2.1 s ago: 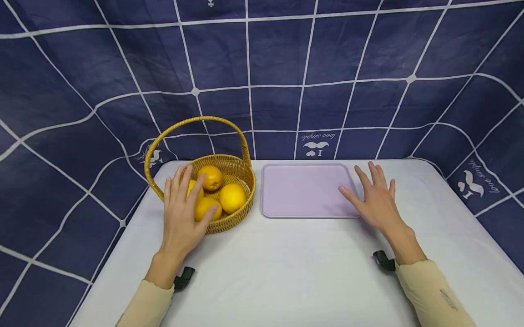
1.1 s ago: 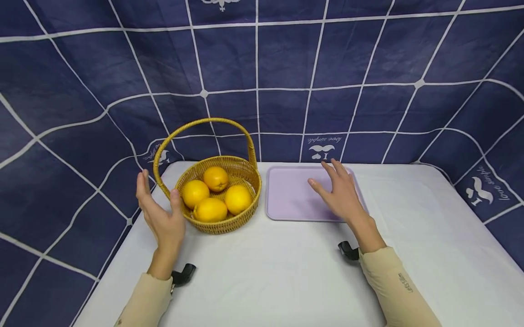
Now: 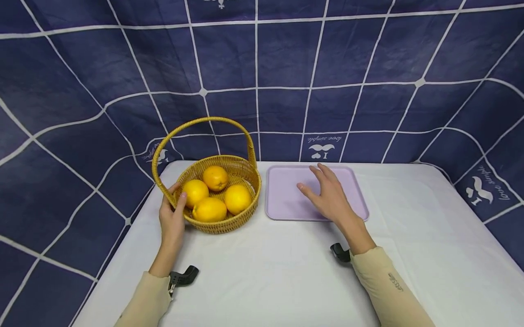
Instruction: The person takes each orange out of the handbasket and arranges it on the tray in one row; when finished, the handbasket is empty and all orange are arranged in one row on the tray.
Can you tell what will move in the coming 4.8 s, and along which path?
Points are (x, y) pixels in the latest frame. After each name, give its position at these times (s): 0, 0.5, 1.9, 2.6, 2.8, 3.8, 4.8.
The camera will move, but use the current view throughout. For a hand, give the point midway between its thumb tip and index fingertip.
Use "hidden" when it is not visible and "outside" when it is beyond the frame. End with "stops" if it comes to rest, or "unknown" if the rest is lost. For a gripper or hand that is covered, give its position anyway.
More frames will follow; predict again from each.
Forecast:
orange: (238, 199) (238, 199) (233, 197) (245, 184) (251, 181) (277, 167) (275, 176)
right hand: (303, 176) (264, 174) (224, 199) (238, 185) (245, 181) (272, 167) (272, 166)

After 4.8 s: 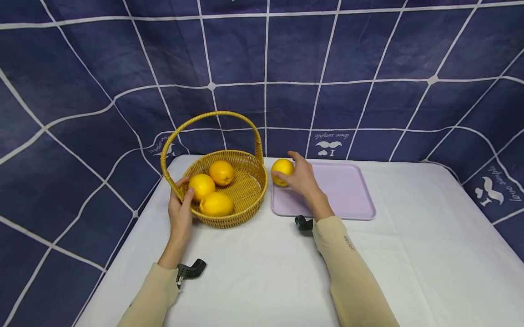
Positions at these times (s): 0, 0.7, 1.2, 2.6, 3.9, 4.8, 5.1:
orange: (216, 204) (216, 204) (216, 204) (214, 205) (251, 173) (306, 167) (307, 172)
right hand: (279, 162) (261, 155) (239, 172) (206, 204) (246, 171) (307, 161) (308, 170)

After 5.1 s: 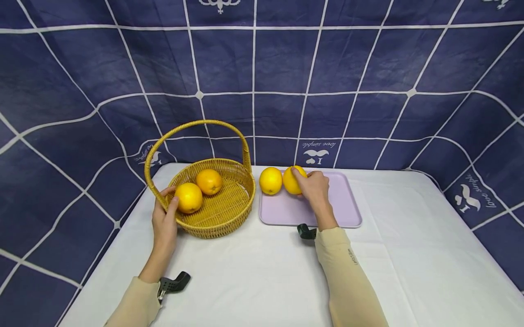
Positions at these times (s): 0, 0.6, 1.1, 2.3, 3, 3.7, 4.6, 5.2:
right hand: (296, 177) (296, 178) (297, 172) (263, 169) (245, 179) (212, 187) (183, 193) (180, 199)

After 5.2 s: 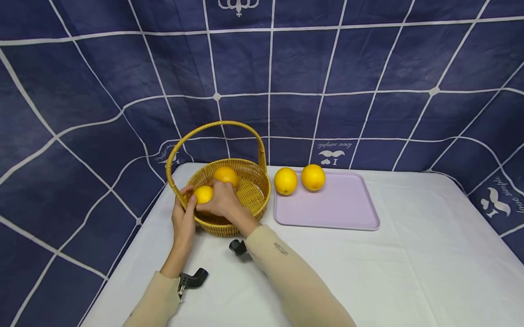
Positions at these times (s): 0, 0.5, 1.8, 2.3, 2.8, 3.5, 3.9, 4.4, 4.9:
orange: (204, 196) (208, 204) (289, 178) (316, 167) (339, 169) (336, 181) (337, 182) stops
right hand: (198, 197) (200, 202) (283, 175) (313, 162) (338, 164) (338, 176) (339, 173) (335, 167) (330, 164)

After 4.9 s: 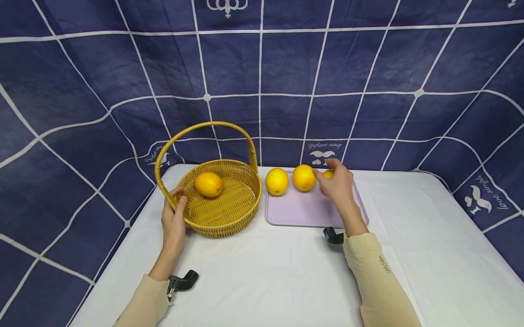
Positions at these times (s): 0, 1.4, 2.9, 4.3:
orange: (209, 184) (209, 184) (205, 186) (205, 197)
right hand: (320, 165) (275, 176) (201, 184) (198, 193)

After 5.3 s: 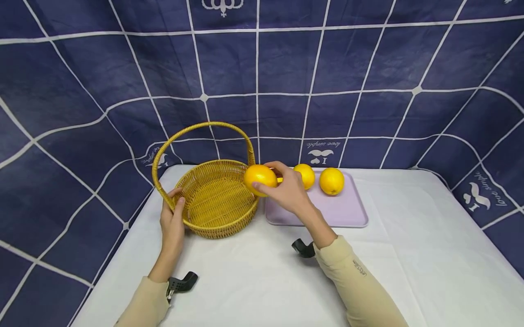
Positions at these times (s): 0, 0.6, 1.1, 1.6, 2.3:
orange: (260, 180) (320, 164) (353, 168) (354, 178) (350, 181)
right hand: (256, 176) (319, 158) (359, 161) (359, 174) (355, 174)

